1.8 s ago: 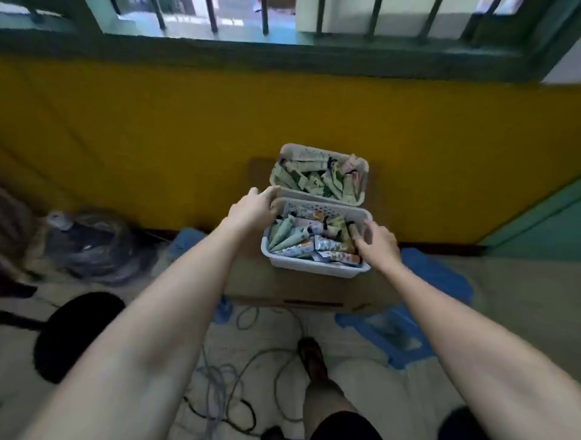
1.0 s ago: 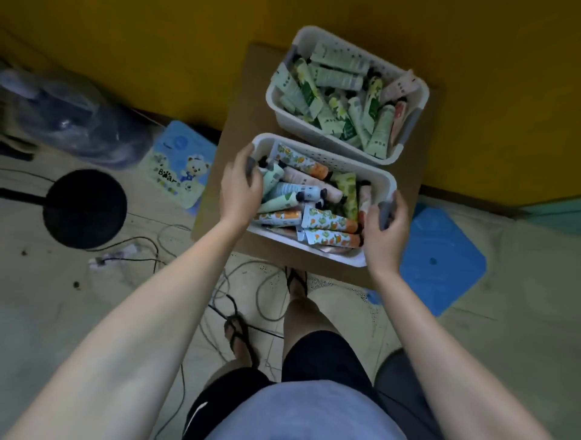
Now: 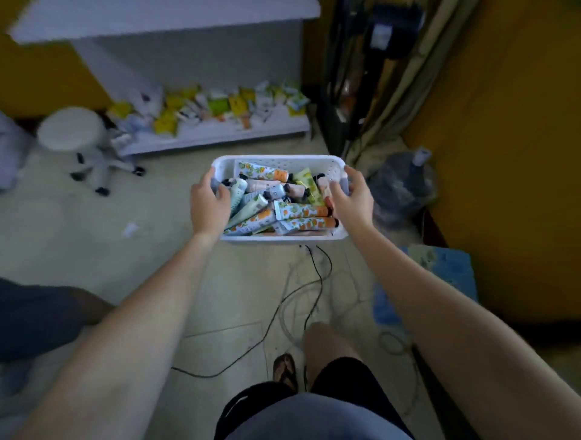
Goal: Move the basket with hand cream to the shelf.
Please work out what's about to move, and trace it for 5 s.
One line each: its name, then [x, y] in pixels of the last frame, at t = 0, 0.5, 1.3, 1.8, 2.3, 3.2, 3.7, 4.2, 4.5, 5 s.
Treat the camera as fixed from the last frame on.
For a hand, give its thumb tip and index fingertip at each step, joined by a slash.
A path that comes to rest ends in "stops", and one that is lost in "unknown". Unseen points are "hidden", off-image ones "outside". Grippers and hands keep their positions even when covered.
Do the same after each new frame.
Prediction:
white basket of mixed-color hand cream tubes: [279, 199] [180, 28] outside outside outside outside outside outside outside hidden
left hand: [218, 187]/[213, 172] outside outside outside outside outside outside outside outside [250, 11]/[268, 13]
right hand: [334, 181]/[342, 166] outside outside outside outside outside outside outside outside [229, 61]/[250, 64]

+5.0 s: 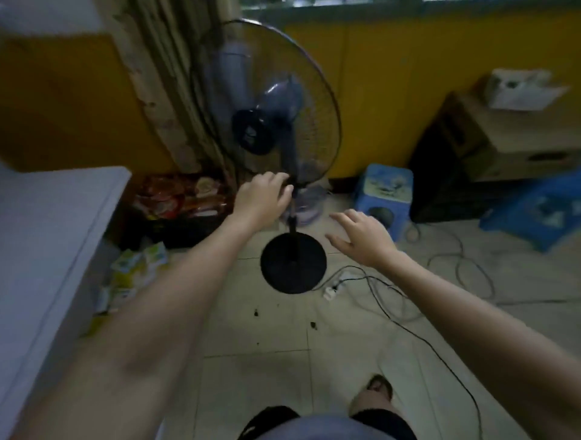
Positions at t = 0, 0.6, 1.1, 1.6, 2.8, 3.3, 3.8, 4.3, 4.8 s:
white basket of green hand cream tubes: [520, 91] [520, 91] [520, 91] [520, 91] [524, 85] [512, 96] [521, 83] [523, 65] [538, 140]
left hand: [290, 182]/[286, 169] [523, 173]/[508, 171] [580, 92]/[570, 86] outside [517, 67]/[506, 65] [505, 75]/[494, 73] [510, 65]/[497, 65] [519, 59]/[502, 58] [565, 142]/[545, 153]
right hand: [327, 233]/[329, 212] [550, 227]/[554, 212] [580, 137]/outside outside [573, 71]/[572, 73] [547, 77]/[547, 76] [557, 56]/[551, 56] [542, 34]/[530, 30] [539, 98]/[513, 88]

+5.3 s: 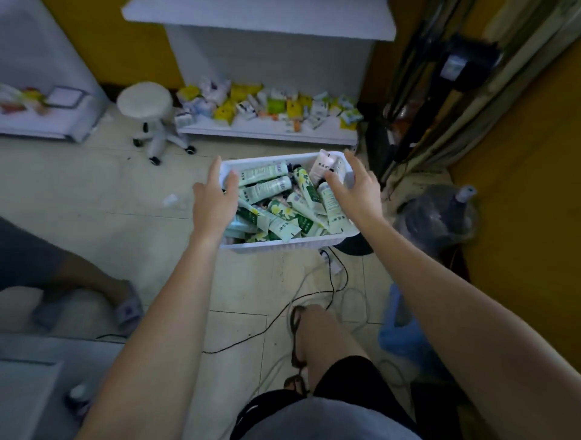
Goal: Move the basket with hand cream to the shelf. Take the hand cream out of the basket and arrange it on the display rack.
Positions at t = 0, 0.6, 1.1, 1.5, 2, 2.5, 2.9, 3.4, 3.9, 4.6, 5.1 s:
white basket of green hand cream tubes: [285, 201] [211, 63] outside outside outside outside outside outside outside outside outside
left hand: [232, 168]/[217, 155] [161, 31]/[145, 24] outside outside outside outside outside outside outside outside outside
right hand: [330, 170]/[348, 148] [235, 27]/[250, 20] outside outside outside outside outside outside outside outside outside

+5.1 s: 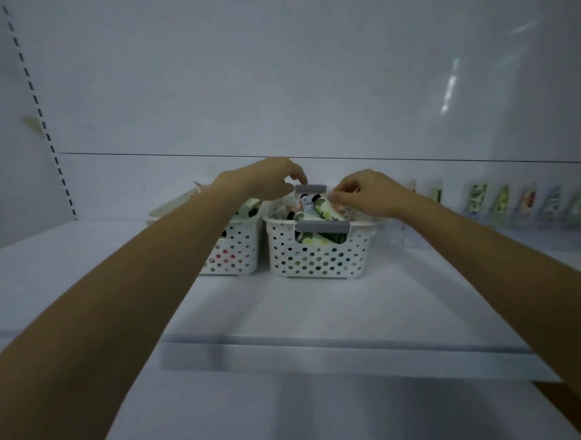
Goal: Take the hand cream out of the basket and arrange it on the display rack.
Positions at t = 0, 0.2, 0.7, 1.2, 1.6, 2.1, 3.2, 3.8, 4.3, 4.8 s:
green floral hand cream tube: [329, 210] [325, 206] [346, 195] [375, 175] [419, 174] [559, 184] outside hidden hidden outside
blue and orange hand cream tube: hidden hidden [307, 208] [308, 168] [367, 149] [528, 172] [556, 211] [559, 212] outside outside
left hand: [292, 183]/[306, 180] [299, 206]/[311, 198] [306, 213]/[319, 202] [311, 166]/[308, 167] [373, 141]/[367, 151] [530, 163]/[528, 168] [555, 202]/[566, 207] [562, 202]/[556, 206] [560, 222]/[540, 214] [558, 227]/[540, 213]
right hand: [325, 196]/[329, 200] [316, 215]/[328, 214] [333, 177]/[339, 185] [371, 174]/[366, 166] [416, 152]/[409, 160] [558, 172]/[561, 175] outside outside outside outside

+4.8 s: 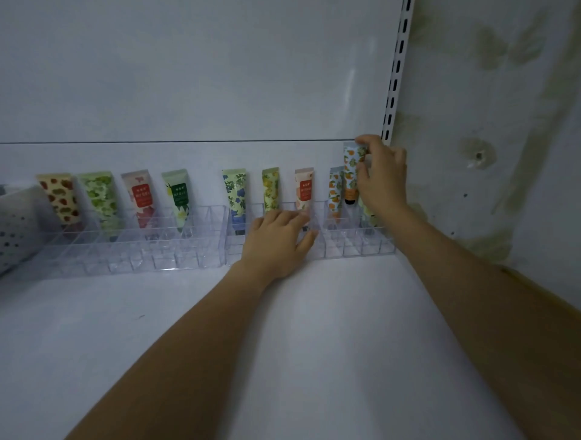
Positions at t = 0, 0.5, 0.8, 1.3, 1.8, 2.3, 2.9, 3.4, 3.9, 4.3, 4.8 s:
blue and orange hand cream tube: [353, 172] [353, 181] [350, 193] [351, 189] [351, 189] [351, 189] [351, 189] [351, 189] [351, 189] hidden hidden
blue and orange hand cream tube: hidden hidden hidden hidden hidden outside [81, 168] [316, 199] [371, 186] [346, 186] [339, 194]
blue and orange hand cream tube: hidden hidden hidden hidden hidden outside outside [207, 207] [288, 233] [272, 224] [274, 226]
left hand: [314, 227]/[310, 207] [313, 227]/[310, 207] [315, 228]/[311, 209] [174, 152]/[172, 146] outside outside outside [242, 185]/[241, 169] [286, 199]/[280, 199] [258, 199]/[266, 194] [259, 202]/[269, 196]
right hand: [363, 163]/[356, 139] [363, 161]/[356, 148] [363, 175]/[355, 162] [235, 170]/[233, 158] outside outside [24, 117]/[29, 138] [305, 162]/[289, 169] [386, 161]/[386, 156] [360, 162]/[358, 156] [355, 171]/[357, 154]

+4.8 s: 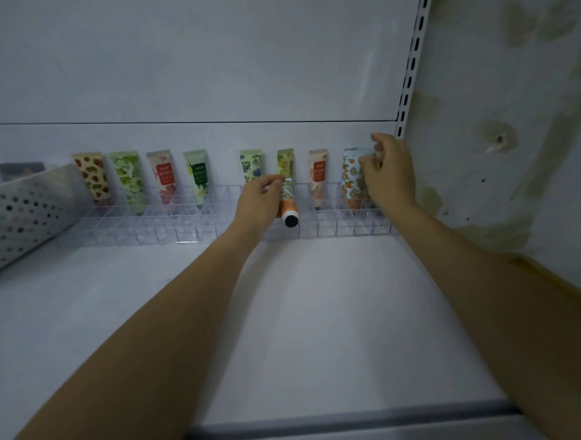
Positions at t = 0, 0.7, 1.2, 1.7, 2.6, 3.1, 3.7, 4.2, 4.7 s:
blue and orange hand cream tube: [288, 202] [312, 203] [381, 165] [371, 177] [359, 180] hidden hidden hidden hidden
pink hand cream tube: hidden hidden hidden hidden hidden hidden [27, 210] [27, 210] [10, 182]
left hand: [274, 181]/[284, 176] [286, 183]/[288, 168] [302, 212]/[305, 205] [302, 213]/[305, 206] [157, 142]/[166, 130] outside outside outside outside
right hand: [369, 152]/[371, 135] [302, 197]/[308, 172] [376, 166]/[403, 120] [372, 178]/[376, 137] [250, 168]/[248, 144] outside [54, 174]/[23, 171] [34, 174]/[27, 174] [4, 148]/[10, 154]

